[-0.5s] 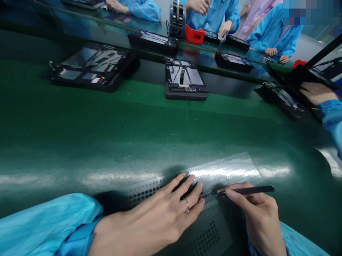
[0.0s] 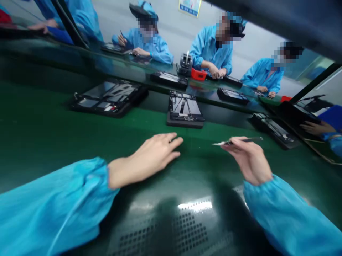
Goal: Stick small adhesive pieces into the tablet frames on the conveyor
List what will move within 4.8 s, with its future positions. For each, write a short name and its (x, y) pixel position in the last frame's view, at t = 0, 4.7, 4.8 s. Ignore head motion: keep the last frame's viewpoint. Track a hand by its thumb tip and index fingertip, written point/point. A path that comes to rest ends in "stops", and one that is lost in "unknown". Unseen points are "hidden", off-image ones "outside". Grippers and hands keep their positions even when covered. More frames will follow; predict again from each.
open black tablet frame: (185, 108) outside outside

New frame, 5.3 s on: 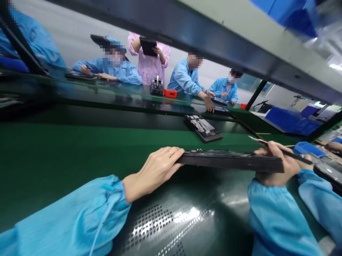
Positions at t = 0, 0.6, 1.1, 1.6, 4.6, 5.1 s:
black tweezers: (281, 150) (242, 220) (220, 229) (227, 218) hidden (173, 195)
open black tablet frame: (230, 160) (228, 187) (231, 185) (229, 186) (86, 110) (55, 124)
left hand: (183, 161)/(183, 154) (203, 210)/(204, 210) (204, 218)/(202, 214) (198, 207)/(201, 204) (85, 112)/(68, 112) (117, 150)/(113, 148)
right hand: (268, 143)/(269, 145) (231, 220)/(231, 218) (203, 245)/(201, 248) (219, 226)/(217, 224) unknown

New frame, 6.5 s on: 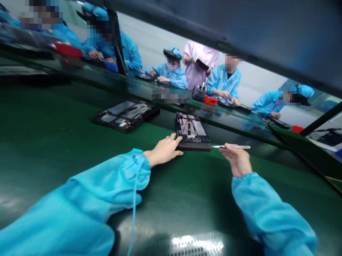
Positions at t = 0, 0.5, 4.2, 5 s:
black tweezers: (231, 147) (213, 141) hidden outside
open black tablet frame: (192, 131) (187, 133) outside outside
left hand: (182, 152)/(182, 141) (176, 146)/(175, 142) unknown
right hand: (227, 143)/(226, 146) (209, 136)/(206, 137) unknown

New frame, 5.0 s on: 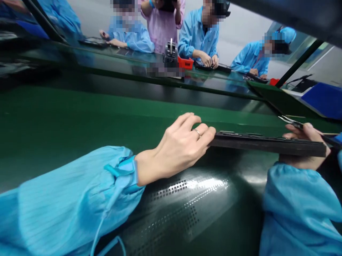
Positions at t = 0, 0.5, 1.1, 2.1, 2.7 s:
black tweezers: (305, 128) (271, 158) (230, 196) (283, 168) (289, 168)
open black tablet frame: (265, 143) (229, 161) (223, 161) (227, 153) (228, 152)
left hand: (210, 140)/(212, 133) (211, 183)/(211, 185) (208, 185)/(208, 188) (198, 170)/(203, 163) (200, 166)/(205, 166)

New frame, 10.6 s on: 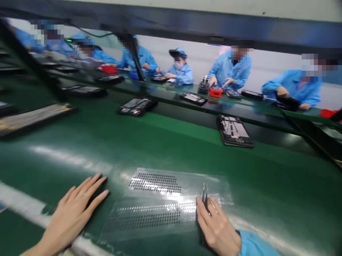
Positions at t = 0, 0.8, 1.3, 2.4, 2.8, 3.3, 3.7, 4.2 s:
black tweezers: (204, 210) (197, 197) (194, 189) (191, 182) (198, 184) (204, 183) (222, 131) (216, 127)
open black tablet frame: (234, 131) (234, 131) (234, 131) (234, 131) (234, 131) (234, 131) (234, 131) (209, 126)
left hand: (99, 195)/(107, 176) (131, 223)/(144, 202) (134, 188)/(144, 178) (153, 194)/(171, 186) (159, 198)/(176, 188) (163, 200)/(181, 192) (171, 146)/(178, 142) (191, 134)/(190, 131)

